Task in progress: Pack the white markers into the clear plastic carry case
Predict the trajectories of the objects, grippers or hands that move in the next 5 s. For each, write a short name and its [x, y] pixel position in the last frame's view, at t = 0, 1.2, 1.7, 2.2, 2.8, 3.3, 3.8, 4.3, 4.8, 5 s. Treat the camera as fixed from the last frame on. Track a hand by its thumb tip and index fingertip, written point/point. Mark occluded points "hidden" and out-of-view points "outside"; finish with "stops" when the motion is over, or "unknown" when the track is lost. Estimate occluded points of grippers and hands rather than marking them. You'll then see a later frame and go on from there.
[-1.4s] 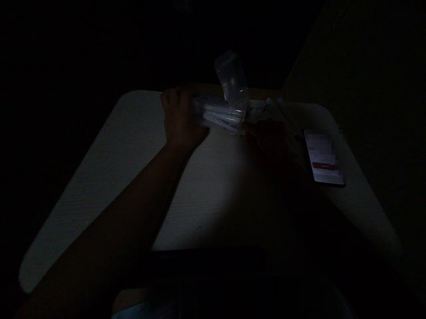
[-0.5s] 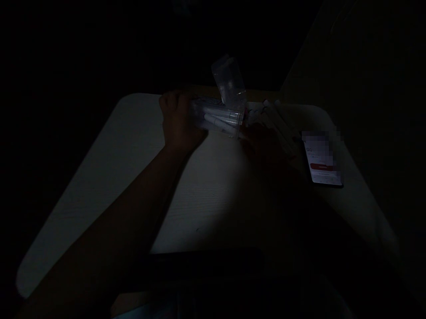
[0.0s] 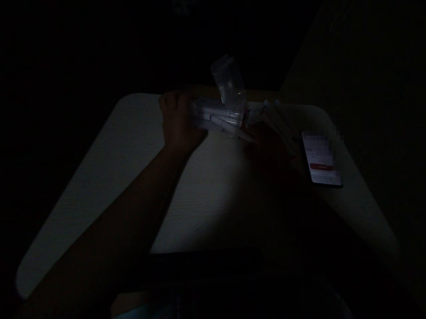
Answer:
white marker: [233, 129] hidden [272, 119] [273, 117] [271, 119] [269, 119] [269, 120] [268, 120] hidden hidden

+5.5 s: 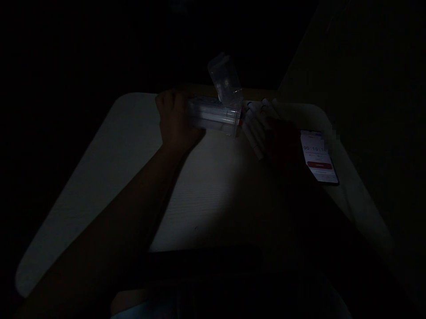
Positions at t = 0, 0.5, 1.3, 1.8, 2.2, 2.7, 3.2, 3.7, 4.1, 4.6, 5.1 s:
left hand: [205, 119]/[192, 98] [206, 121]/[193, 100] [205, 122]/[190, 97] [206, 120]/[193, 99] [205, 124]/[192, 99] [201, 124]/[195, 98] [201, 126]/[194, 99] stops
right hand: [269, 130]/[264, 119] [280, 127]/[278, 127] [271, 131]/[266, 117] unknown

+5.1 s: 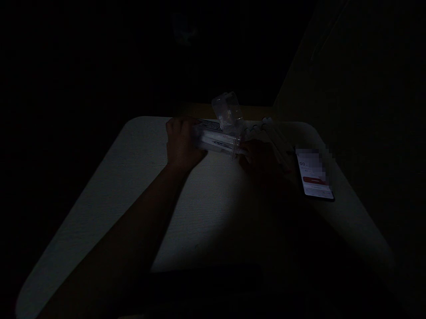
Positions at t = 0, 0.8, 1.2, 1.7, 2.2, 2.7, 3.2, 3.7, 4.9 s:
white marker: [221, 143] [224, 143] [259, 144] [265, 147] hidden hidden hidden hidden hidden
white marker: hidden hidden hidden hidden [221, 140] [223, 141] [224, 145] [227, 146] [260, 138]
right hand: [241, 155]/[238, 147] [244, 156]/[232, 146] [265, 148]/[255, 136] [280, 145]/[273, 140] [241, 155]/[230, 145] [239, 152]/[235, 148] [242, 155]/[238, 148] [241, 153]/[238, 149] [271, 145]/[265, 139]

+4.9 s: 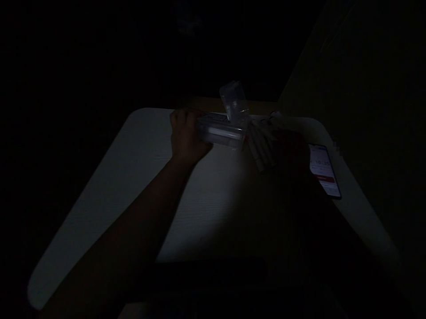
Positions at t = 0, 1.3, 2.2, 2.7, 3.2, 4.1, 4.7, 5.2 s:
clear plastic carry case: [219, 130] [222, 132] [221, 131] [216, 127] [217, 128] [217, 121] stops
white marker with red ends: [226, 134] hidden [240, 139] hidden hidden [279, 132] [273, 134] [278, 132]
left hand: [210, 139]/[204, 116] [215, 140]/[208, 118] [213, 139]/[206, 118] [209, 138]/[199, 114] [210, 139]/[199, 114] [218, 133]/[197, 112] [219, 138]/[196, 113] [217, 140]/[199, 114]

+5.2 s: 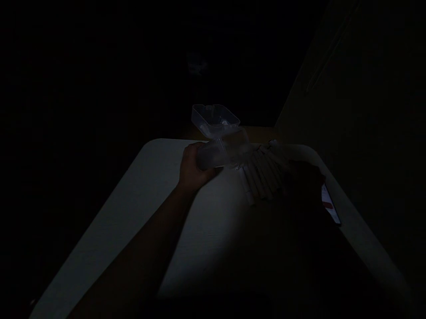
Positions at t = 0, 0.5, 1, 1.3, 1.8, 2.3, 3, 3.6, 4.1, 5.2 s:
clear plastic carry case: [222, 151] [223, 154] [225, 155] [226, 157] [229, 161] stops
white marker with red ends: [275, 159] [278, 161] [289, 147] [286, 152] [281, 163] [272, 165] [251, 166] [247, 165] [246, 166] [237, 166]
left hand: [220, 168]/[206, 146] [222, 169]/[207, 148] [225, 170]/[209, 148] [224, 171]/[209, 148] [226, 174]/[213, 151] [226, 175]/[213, 151] [227, 175]/[213, 151] [227, 174]/[214, 151] stops
right hand: [283, 170]/[285, 159] [289, 169]/[292, 166] [310, 160]/[307, 153] unknown

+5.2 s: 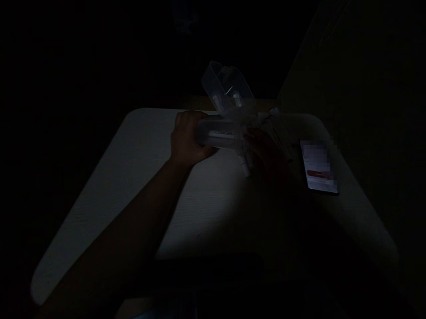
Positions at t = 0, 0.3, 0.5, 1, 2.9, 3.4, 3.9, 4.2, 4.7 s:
white marker with dark band: hidden hidden hidden hidden [273, 137] [292, 119] [283, 133] [265, 137] [250, 137]
right hand: [253, 153]/[240, 136] [256, 151]/[244, 133] [271, 143]/[263, 129] [270, 149]/[268, 146] [279, 138]/[276, 136] [338, 119]/[324, 109] [338, 132]/[321, 117] [301, 137]/[290, 124] [287, 136]/[274, 128]

